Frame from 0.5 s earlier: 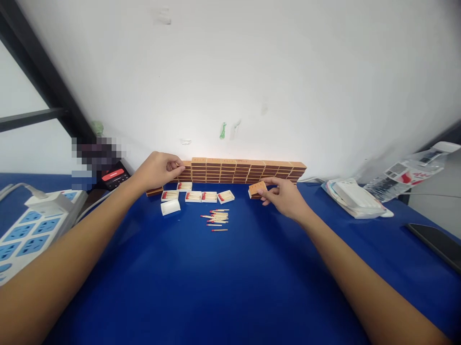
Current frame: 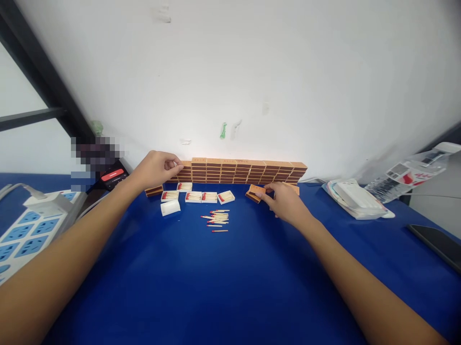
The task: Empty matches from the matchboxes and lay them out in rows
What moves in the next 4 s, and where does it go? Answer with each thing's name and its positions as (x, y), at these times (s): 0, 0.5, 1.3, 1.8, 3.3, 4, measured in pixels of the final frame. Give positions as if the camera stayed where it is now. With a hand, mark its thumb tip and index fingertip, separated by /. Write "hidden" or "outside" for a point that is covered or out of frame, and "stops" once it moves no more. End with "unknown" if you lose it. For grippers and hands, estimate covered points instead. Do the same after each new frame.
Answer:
orange matchbox: (186, 163) (186, 163) (185, 164) (184, 163) (204, 262) (205, 218)
orange matchbox: (187, 170) (187, 170) (185, 169) (184, 169) (182, 226) (179, 227)
left hand: (183, 168)/(181, 170) (184, 167)/(180, 169) (192, 167)/(191, 159) (188, 170)/(189, 161) (191, 226)/(190, 226) (202, 230)/(201, 213)
right hand: (256, 191)/(263, 199) (255, 198)/(257, 190) (256, 202)/(258, 189) (256, 199)/(258, 183) (241, 211)/(240, 205) (211, 227)/(214, 217)

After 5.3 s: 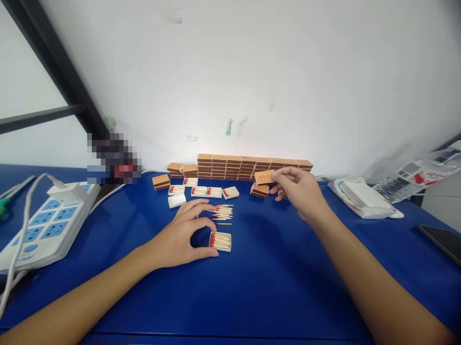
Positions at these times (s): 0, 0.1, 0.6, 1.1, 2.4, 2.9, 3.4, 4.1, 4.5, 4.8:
orange matchbox: hidden hidden (188, 218) (187, 217) (210, 211) (214, 209) (213, 209) (263, 175) (264, 181) (264, 181)
white match tray: hidden hidden hidden hidden hidden (202, 209) (199, 211) (196, 222) stops
left hand: (217, 257)/(216, 236) (215, 251)/(216, 226) (189, 224)/(191, 202) (187, 225)/(189, 213) (209, 223)/(209, 207) (211, 219)/(208, 207) (204, 221)/(205, 196) (195, 229)/(194, 221) (194, 223)/(192, 214) (182, 177)/(178, 166)
right hand: (268, 174)/(273, 175) (271, 172)/(277, 168) (261, 178)/(264, 182) (256, 185)/(264, 177) (217, 213)/(223, 211) (219, 212)/(224, 214) (216, 220)/(222, 198) (261, 180)/(268, 173) (261, 187)/(267, 176) (261, 182)/(266, 173)

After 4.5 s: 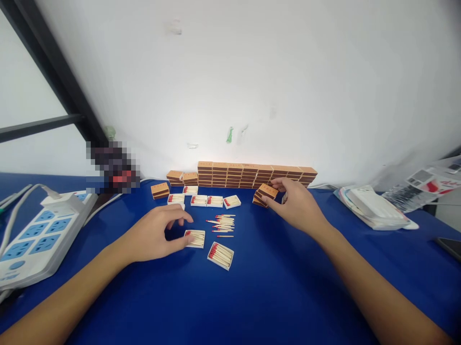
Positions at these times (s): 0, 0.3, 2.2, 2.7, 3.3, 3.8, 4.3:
orange matchbox: (174, 174) (174, 174) (156, 225) (158, 220) (217, 217) (215, 224) (239, 209)
pair of stacked orange matchboxes: (176, 182) (176, 182) (161, 234) stops
white match tray: hidden hidden hidden hidden (228, 214) (202, 226) (201, 210)
left hand: (194, 236)/(192, 225) (182, 185)/(179, 174) (160, 244)/(168, 215) (165, 228)/(161, 219) (214, 229)/(219, 205) (220, 235)/(217, 210) (207, 221)/(201, 203)
right hand: (265, 195)/(271, 184) (265, 191)/(270, 180) (268, 190)/(268, 196) (267, 191)/(266, 197) (216, 228)/(222, 220) (219, 227)/(222, 225) (240, 201)/(246, 213)

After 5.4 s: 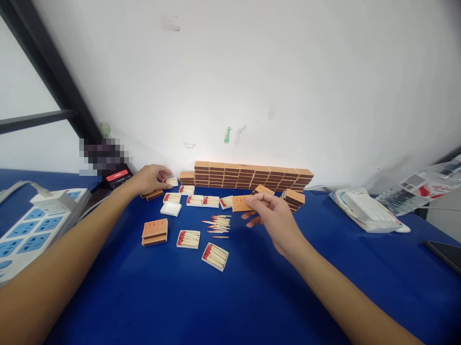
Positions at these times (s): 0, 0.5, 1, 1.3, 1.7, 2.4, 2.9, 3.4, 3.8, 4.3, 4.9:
orange matchbox sleeve: (258, 199) (258, 199) (258, 199) (258, 199) (258, 199) (258, 199) (259, 198) (256, 200) (247, 223) (251, 223) (253, 225)
orange matchbox: (263, 193) (263, 193) (263, 193) (263, 193) (263, 193) (263, 193) (260, 194) (257, 196) (247, 218) (252, 219) (254, 220)
orange matchbox: (264, 189) (264, 189) (264, 189) (264, 189) (264, 189) (264, 189) (263, 190) (260, 192) (249, 214) (253, 214) (254, 216)
orange matchbox: (243, 203) (242, 202) (240, 204) (229, 207) (182, 175) (175, 180) stops
white match tray: (171, 181) (173, 189) (172, 196) stops
left hand: (174, 187)/(171, 177) (172, 194)/(174, 184) (179, 189)/(178, 188) (207, 206)/(207, 191) (173, 185)/(179, 177) (175, 184)/(175, 179) (183, 162)/(180, 165) (210, 181)/(207, 183) (237, 232)/(242, 210) (240, 232)/(245, 206) (244, 236)/(248, 212)
right hand: (243, 196)/(249, 206) (245, 196)/(248, 204) (241, 197)/(246, 205) (233, 200)/(240, 214) (229, 205)/(228, 216) (272, 184)/(273, 190) (252, 199)/(266, 185) (250, 200)/(257, 196) (244, 225)/(243, 219) (253, 226)/(259, 221) (254, 231)/(261, 226)

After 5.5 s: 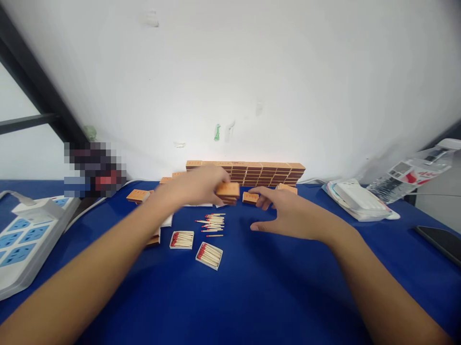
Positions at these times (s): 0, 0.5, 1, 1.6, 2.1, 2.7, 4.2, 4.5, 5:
orange matchbox sleeve: (228, 198) (164, 177) (168, 179) (168, 179) (169, 179) (168, 180) hidden hidden hidden
orange matchbox: (228, 194) (163, 173) (167, 175) (168, 175) (168, 175) (168, 176) hidden hidden hidden
orange matchbox: (228, 188) (163, 168) (166, 172) (167, 171) (167, 171) (167, 171) hidden hidden hidden
left hand: (223, 203)/(223, 194) (160, 183)/(160, 177) (165, 185)/(163, 176) (165, 185)/(154, 181) (168, 186)/(153, 183) (178, 179)/(154, 180) (178, 178)/(177, 175) (181, 181)/(179, 176) (179, 173)/(180, 173)
right hand: (253, 225)/(248, 198) (249, 218)/(246, 210) stops

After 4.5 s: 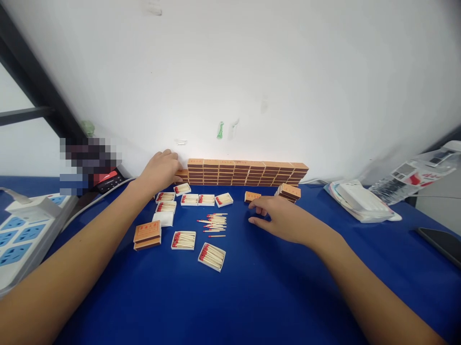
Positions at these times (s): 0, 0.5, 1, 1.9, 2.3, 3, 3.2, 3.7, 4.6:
orange matchbox: (139, 194) (139, 194) (139, 194) (139, 194) (139, 194) (140, 190) (136, 191) (167, 192) (239, 195)
left hand: (181, 179)/(179, 174) (179, 171)/(180, 172) (181, 180)/(182, 172) (172, 171)/(172, 164) (159, 175)/(157, 165) (140, 200)/(140, 194) (136, 205)/(133, 196) unknown
right hand: (252, 218)/(249, 213) (252, 219)/(249, 213) (252, 218)/(249, 213) (252, 219)/(250, 214) (252, 219)/(250, 215) (252, 219)/(250, 214) (252, 219)/(249, 214) (240, 201)/(239, 204) (243, 187)/(247, 199)

